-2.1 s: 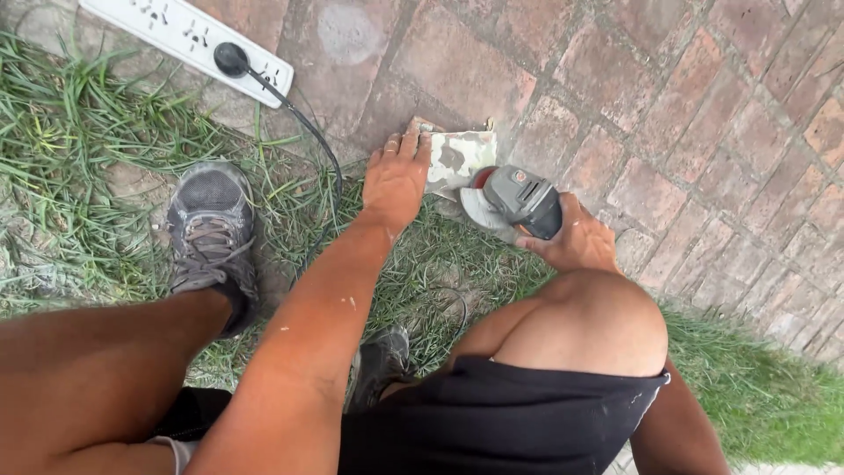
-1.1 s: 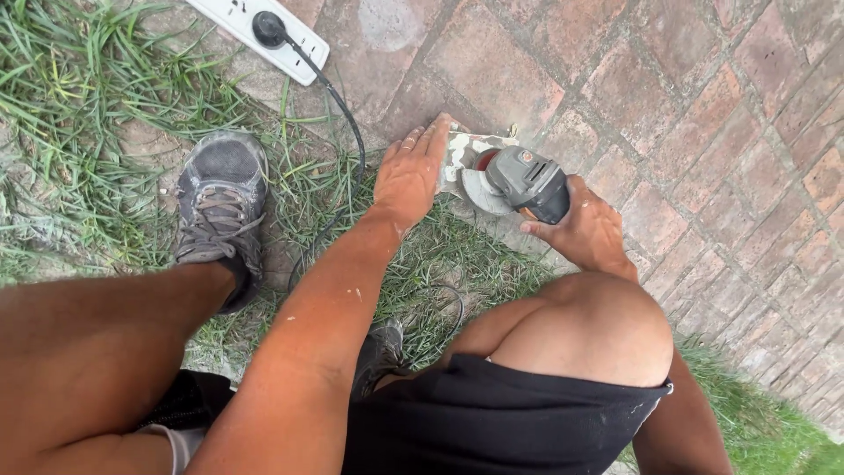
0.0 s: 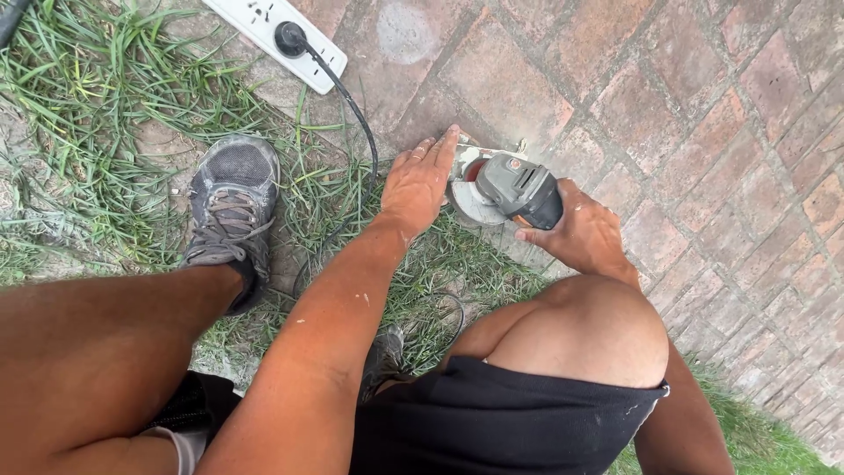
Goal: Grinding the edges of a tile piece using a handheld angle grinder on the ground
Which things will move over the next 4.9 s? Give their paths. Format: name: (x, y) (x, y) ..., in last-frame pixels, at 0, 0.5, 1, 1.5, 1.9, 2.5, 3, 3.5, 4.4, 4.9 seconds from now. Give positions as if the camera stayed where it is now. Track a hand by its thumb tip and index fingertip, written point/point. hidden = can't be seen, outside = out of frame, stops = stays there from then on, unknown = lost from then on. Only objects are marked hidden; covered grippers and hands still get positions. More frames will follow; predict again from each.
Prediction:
gray and black angle grinder: (514, 190) (517, 190) (529, 194) (535, 217) (524, 214) (501, 225) (506, 221) (510, 221) (554, 263) (559, 253)
gray tile piece with white patches: (468, 161) (468, 162) (472, 171) (482, 175) (480, 173) (480, 173) (480, 172) (482, 171) (478, 181) (470, 151)
left hand: (428, 197)/(452, 133) (434, 196)/(450, 136) (435, 196)/(450, 138) (427, 197)/(455, 141) (428, 199)/(453, 139) (422, 198)/(452, 140) (427, 199)/(451, 140) (428, 197)/(451, 141) (447, 205)/(436, 179) (464, 224)/(467, 226)
right hand: (518, 237)/(553, 197) (521, 237)/(557, 199) (528, 239)/(565, 204) (532, 260)/(571, 227) (523, 261)/(562, 223) (512, 268)/(543, 221) (513, 264)/(547, 217) (516, 266)/(550, 219) (547, 303)/(588, 275) (550, 295)/(592, 266)

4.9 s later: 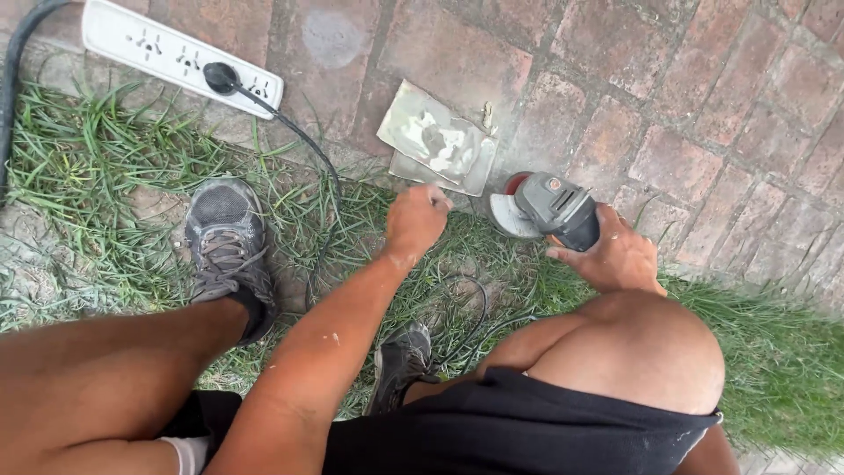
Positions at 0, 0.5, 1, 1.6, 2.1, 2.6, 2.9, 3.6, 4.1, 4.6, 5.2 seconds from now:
gray and black angle grinder: (551, 208) (548, 202) (533, 181) (523, 174) (521, 173) (520, 172) (520, 171) (516, 167) stops
gray tile piece with white patches: (431, 132) (457, 151) (454, 153) (451, 151) stops
left hand: (446, 205)/(451, 207) (417, 165)/(413, 125) (417, 188)/(440, 167) (425, 185)/(442, 165) (424, 184)/(442, 164) (420, 185)/(436, 161) (423, 185)/(437, 162) stops
right hand: (550, 254)/(592, 212) (548, 246)/(588, 205) (534, 225)/(571, 191) (530, 218)/(564, 180) (525, 217)/(562, 177) (525, 215)/(561, 180) (525, 213)/(561, 181) (520, 210)/(558, 176) stops

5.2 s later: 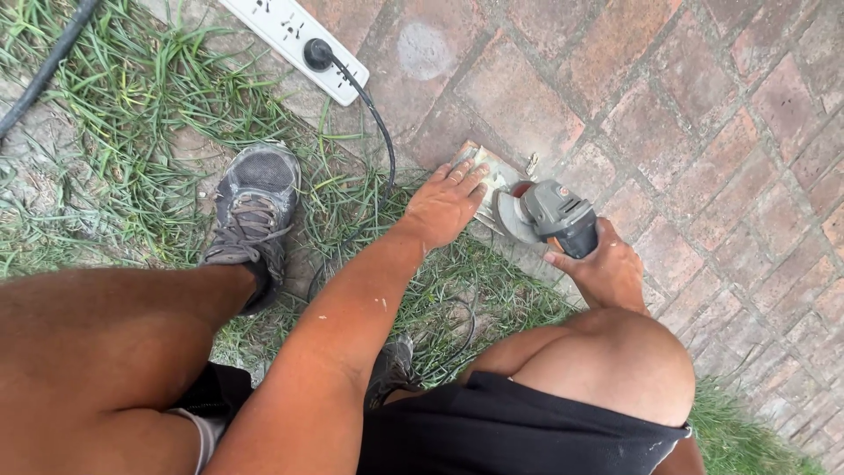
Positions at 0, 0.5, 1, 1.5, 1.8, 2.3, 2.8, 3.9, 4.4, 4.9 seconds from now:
gray and black angle grinder: (553, 216) (557, 247) (568, 254) (559, 247) (543, 245) (553, 241) (549, 244) (553, 248) (548, 250) (562, 242)
gray tile piece with white patches: (493, 181) (495, 191) (513, 182) (510, 187) stops
left hand: (466, 207)/(480, 189) (464, 207)/(478, 194) (479, 158)/(481, 135) (493, 213)/(496, 201) (481, 211)/(487, 196) (474, 207)/(481, 197) (478, 204)/(485, 194) stops
right hand: (550, 257)/(589, 236) (554, 287)/(592, 260) (559, 292)/(598, 262) (552, 287)/(589, 255) (541, 287)/(575, 255) (547, 278)/(582, 254) (546, 282)/(579, 261) (545, 287)/(581, 262) (541, 287)/(572, 262) (549, 277)/(583, 258)

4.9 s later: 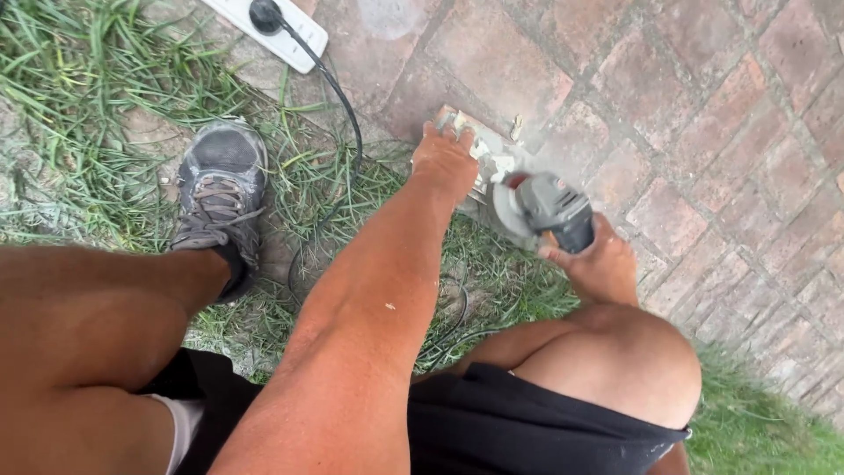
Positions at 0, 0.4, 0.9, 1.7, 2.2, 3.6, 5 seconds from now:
gray and black angle grinder: (550, 210) (549, 205) (537, 200) (525, 203) (540, 199) (549, 184) (538, 184)
gray tile piece with white patches: (489, 157) (488, 155) (485, 150) (481, 150) (482, 147) (477, 152) (473, 151)
left hand: (458, 172)/(463, 164) (456, 170)/(458, 161) (460, 175)/(463, 161) (457, 177)/(459, 167) (458, 175)/(459, 167) (433, 184)/(445, 169) (433, 190)/(448, 172)
right hand: (537, 249)/(573, 226) (535, 249)/(576, 225) (529, 243)/(567, 214) (525, 246)/(565, 209) (526, 241)/(569, 221) (546, 231)/(583, 198) (532, 229)/(572, 198)

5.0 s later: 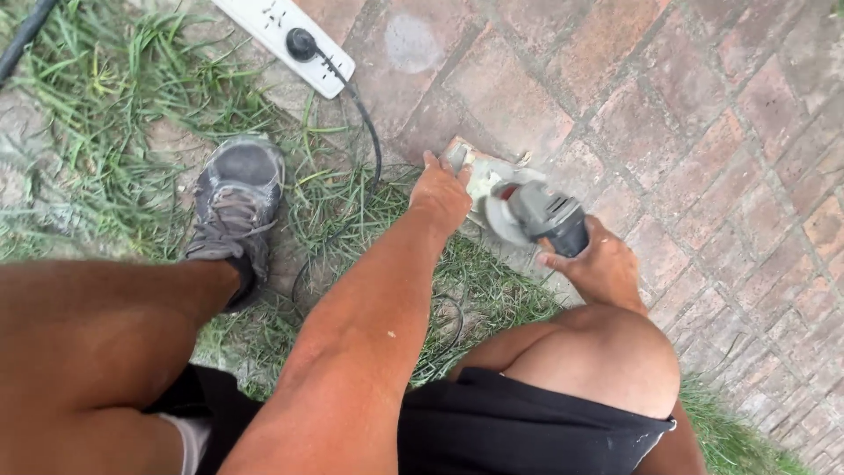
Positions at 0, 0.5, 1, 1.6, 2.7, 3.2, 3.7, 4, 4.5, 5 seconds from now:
gray and black angle grinder: (543, 216) (536, 220) (539, 218) (539, 212) (566, 248) (551, 244) (541, 245) (576, 243) (554, 249) (569, 249)
gray tile piece with white patches: (484, 181) (487, 179) (486, 179) (487, 177) (503, 185) (505, 186) (506, 185) (491, 197) (498, 196) (499, 210)
left hand: (445, 215)/(458, 199) (446, 215)/(460, 197) (445, 217)/(460, 197) (461, 212)/(461, 197) (446, 206)/(457, 192) (449, 201)/(455, 188) (451, 211)/(464, 189) (448, 236)/(448, 228) (447, 238)/(473, 221) (474, 229)/(457, 222)
right hand: (536, 258)/(573, 231) (536, 264)/(569, 234) (539, 260)/(572, 225) (534, 256)/(570, 221) (566, 292)/(599, 262) (548, 287)/(582, 255) (535, 284)/(571, 254) (572, 279)/(607, 262) (550, 288)/(583, 262) (557, 287)/(591, 268)

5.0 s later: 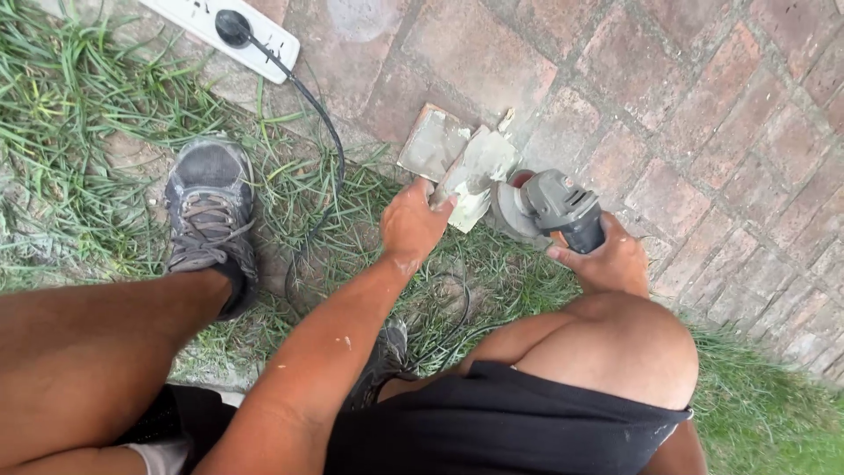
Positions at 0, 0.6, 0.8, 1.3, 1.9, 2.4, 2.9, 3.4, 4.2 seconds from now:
gray and black angle grinder: (558, 208) (555, 198) (557, 190) (551, 179) (546, 185) (541, 177) (548, 167) (540, 178) (535, 161)
gray tile piece with white patches: (475, 177) (489, 170) (488, 172) (488, 170) (489, 167) (486, 169) (486, 171) (486, 165) (484, 180)
left hand: (450, 201)/(433, 197) (446, 223)/(461, 211) (441, 235)/(467, 221) (450, 234)/(472, 222) (451, 236)/(470, 223) (449, 235)/(471, 224) (454, 236)/(470, 222) (448, 236)/(470, 223) (449, 240)/(468, 221)
right hand: (548, 251)/(584, 225) (548, 241)/(587, 223) (550, 233)/(592, 213) (541, 224)/(583, 203) (543, 227)/(581, 201) (536, 224)/(573, 196) (542, 213)/(582, 189) (538, 219)/(575, 195) (532, 208)/(573, 181)

